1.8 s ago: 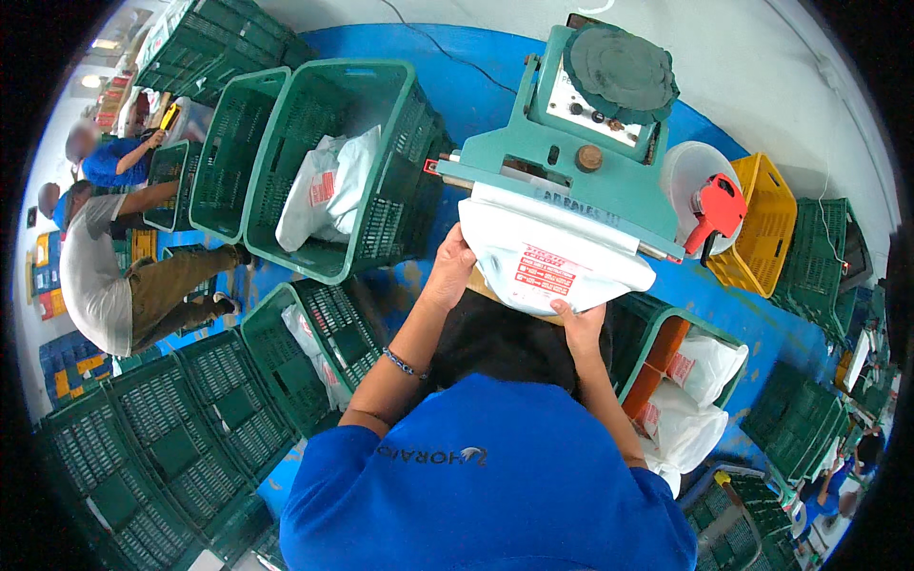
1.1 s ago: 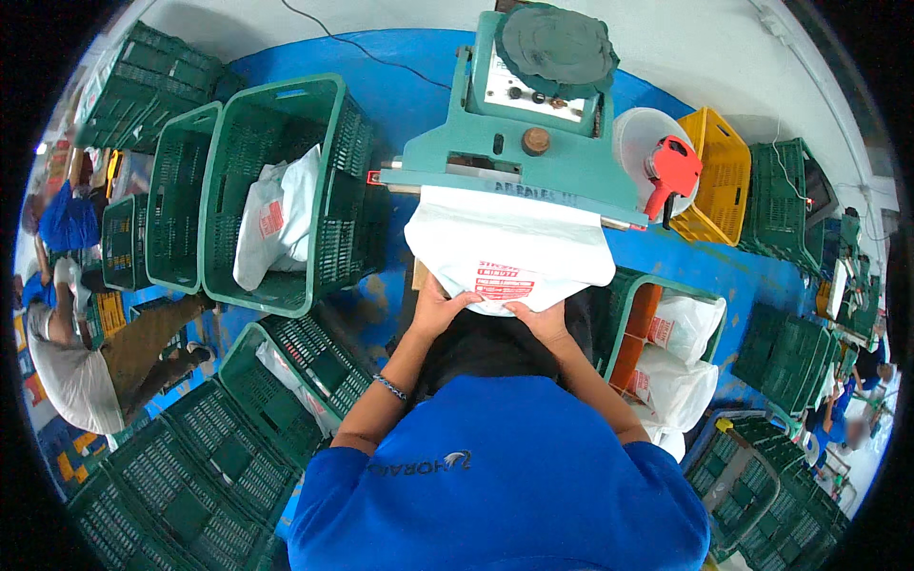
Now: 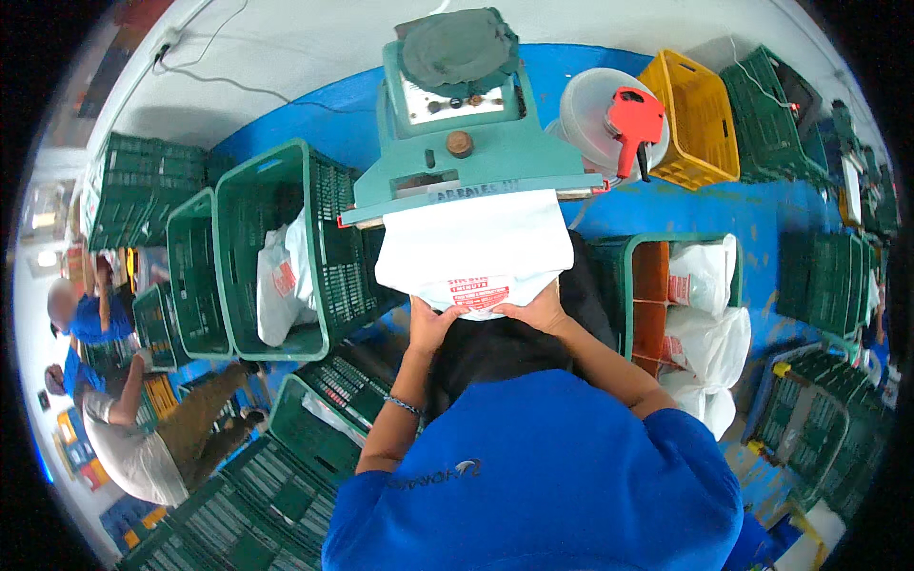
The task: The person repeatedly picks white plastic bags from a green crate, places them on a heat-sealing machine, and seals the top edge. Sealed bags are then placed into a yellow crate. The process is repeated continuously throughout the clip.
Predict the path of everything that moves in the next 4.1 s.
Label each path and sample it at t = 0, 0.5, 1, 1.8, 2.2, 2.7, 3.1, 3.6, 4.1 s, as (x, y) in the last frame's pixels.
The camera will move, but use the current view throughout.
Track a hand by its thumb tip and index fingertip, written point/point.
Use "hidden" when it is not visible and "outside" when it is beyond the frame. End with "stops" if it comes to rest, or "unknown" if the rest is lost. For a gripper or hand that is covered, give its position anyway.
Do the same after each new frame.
white plastic bag with red print: (474, 257) (475, 254) (475, 257) (472, 258) (472, 251) (467, 265) (264, 263) (276, 292) (276, 292)
white plastic bag with red print: (701, 274) (701, 274) (701, 274) (701, 274) (701, 274) (701, 274) (714, 268) (703, 291) (779, 285)
left hand: (464, 306)/(432, 276) (469, 304)/(433, 273) (470, 315)/(431, 283) (373, 289)/(383, 265) (372, 223)/(377, 212) (384, 330)/(387, 329) (183, 306)/(185, 315) (206, 363)/(204, 354) (649, 287)/(666, 237)
right hand: (495, 309)/(522, 251) (502, 311)/(529, 256) (557, 312)/(588, 249) (588, 225)/(565, 224) (561, 250)/(546, 249) (570, 306)/(559, 294) (715, 282)/(732, 278) (738, 289)/(737, 289) (865, 316)/(860, 324)

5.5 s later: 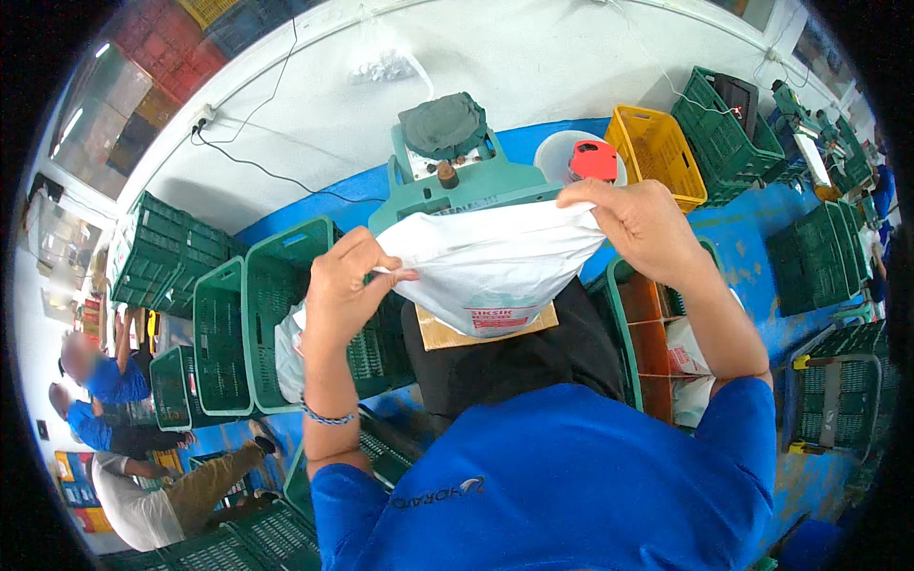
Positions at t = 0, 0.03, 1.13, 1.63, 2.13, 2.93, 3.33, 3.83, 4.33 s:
white plastic bag with red print: (493, 267) (484, 268) (416, 306) (418, 297) (440, 272) (471, 273) (463, 257) (471, 286) (472, 284)
left hand: (403, 274)/(385, 266) (402, 275)/(383, 266) (363, 269)/(344, 245) (364, 294)/(370, 276) (383, 278)/(398, 278) (428, 297)/(430, 297) (407, 252)/(412, 249) (408, 259)/(413, 267) (403, 255)/(409, 254)
right hand: (601, 211)/(568, 198) (596, 215)/(556, 203) (530, 259)/(537, 203) (531, 269)/(525, 258) (536, 242)/(533, 247) (532, 257)/(529, 259) (542, 220)/(535, 223) (528, 229)/(528, 233) (524, 220)/(526, 223)

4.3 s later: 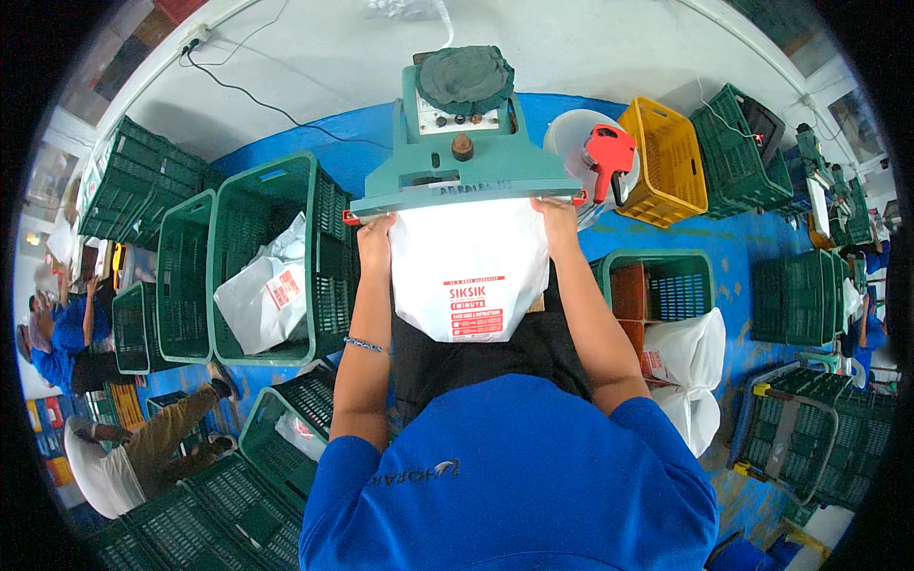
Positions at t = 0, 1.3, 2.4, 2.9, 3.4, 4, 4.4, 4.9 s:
white plastic bag with red print: (468, 268) (476, 223) (479, 228) (476, 224) (489, 228) (496, 236) stops
red label gun: (608, 156) (610, 145) (644, 159) (612, 154) stops
dark green cloth: (464, 79) (464, 79) (464, 79) (464, 79) (517, 67) (541, 274) (535, 280) (536, 271)
left hand: (390, 216)/(397, 215) (425, 210)/(426, 208) (421, 208)/(426, 209) (416, 207)/(422, 208) (429, 212)/(438, 207) (438, 212)/(455, 203) (442, 211)/(459, 202) (433, 214)/(453, 203)
right hand: (531, 199)/(532, 203) (598, 161)/(608, 167) (642, 182)/(649, 172) (565, 82)/(577, 64) (569, 62)/(577, 62) (567, 288)/(563, 271) (556, 292)/(555, 284) (565, 280)/(564, 258)

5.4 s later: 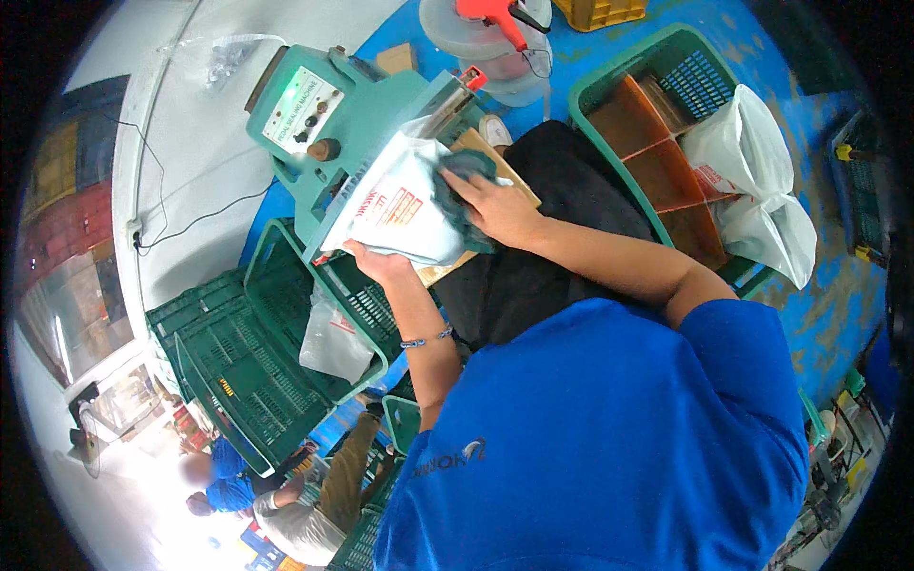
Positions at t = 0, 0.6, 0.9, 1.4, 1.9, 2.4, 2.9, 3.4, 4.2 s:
white plastic bag with red print: (400, 204) (411, 205) (394, 221) (383, 233) (378, 240) (382, 241) (387, 249) stops
dark green cloth: (466, 193) (522, 170) (357, 27) (258, 118) stops
left hand: (339, 244)/(357, 211) (336, 244)/(350, 215) (326, 260)/(337, 236) (323, 270)/(333, 250) (328, 278)/(327, 269) (357, 278)/(340, 267) (397, 273)/(373, 261) (398, 284)/(372, 273) (395, 286)/(370, 273)
right hand: (469, 214)/(450, 179) (527, 180)/(507, 154) (333, 35)/(313, 3) (225, 121)/(229, 114) (444, 208)/(427, 155) (427, 251)/(424, 200) (430, 258)/(416, 201) (487, 194)/(484, 194) (401, 146)/(393, 147)

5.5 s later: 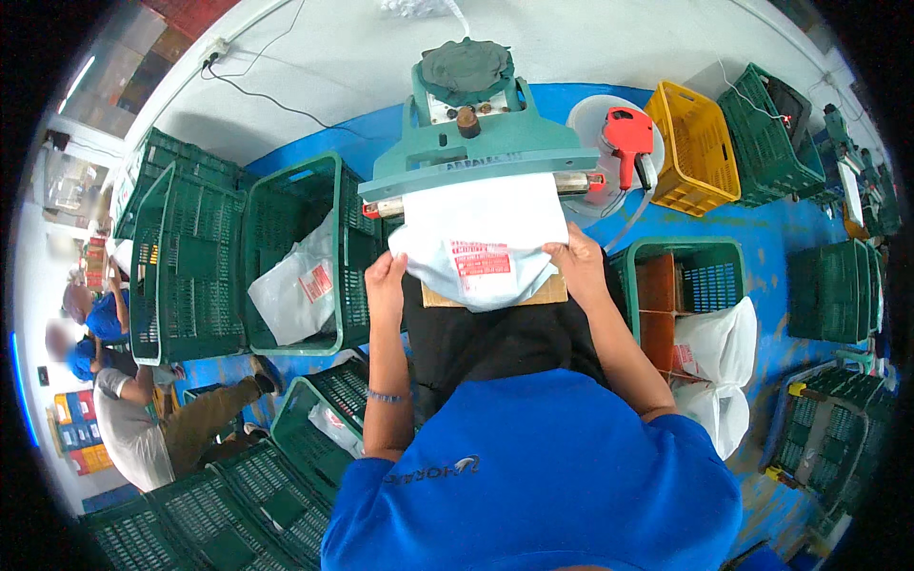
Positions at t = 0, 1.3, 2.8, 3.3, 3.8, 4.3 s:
white plastic bag with red print: (480, 243) (483, 212) (480, 253) (472, 265) stops
left hand: (403, 255)/(409, 255) (363, 213)/(364, 212) (507, 176)/(507, 180) (498, 194)/(493, 195) (417, 228)/(414, 236) (407, 234)/(404, 241)
right hand: (542, 246)/(543, 231) (581, 171)/(578, 166) (539, 182)/(535, 181) (522, 201)/(524, 202) (524, 191)/(528, 192) (522, 187)/(530, 188)

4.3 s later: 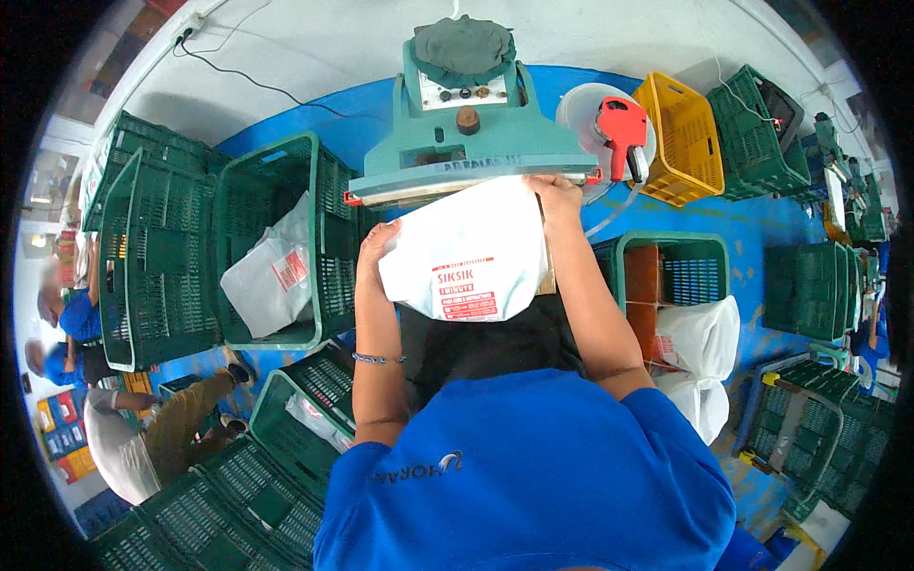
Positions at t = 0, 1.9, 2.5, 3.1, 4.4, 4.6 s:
white plastic bag with red print: (466, 253) (479, 237) (471, 255) (485, 253) (490, 258) (486, 270)
left hand: (396, 225)/(391, 232) (438, 271)/(429, 254) (460, 304)/(448, 282) (466, 294)/(463, 284) (459, 287)/(460, 283) (460, 301)/(454, 292)
right hand: (523, 178)/(531, 179) (543, 217)/(540, 212) (538, 233)/(534, 227) (546, 227)/(543, 218) (593, 237)/(569, 232) (606, 253)/(589, 253)

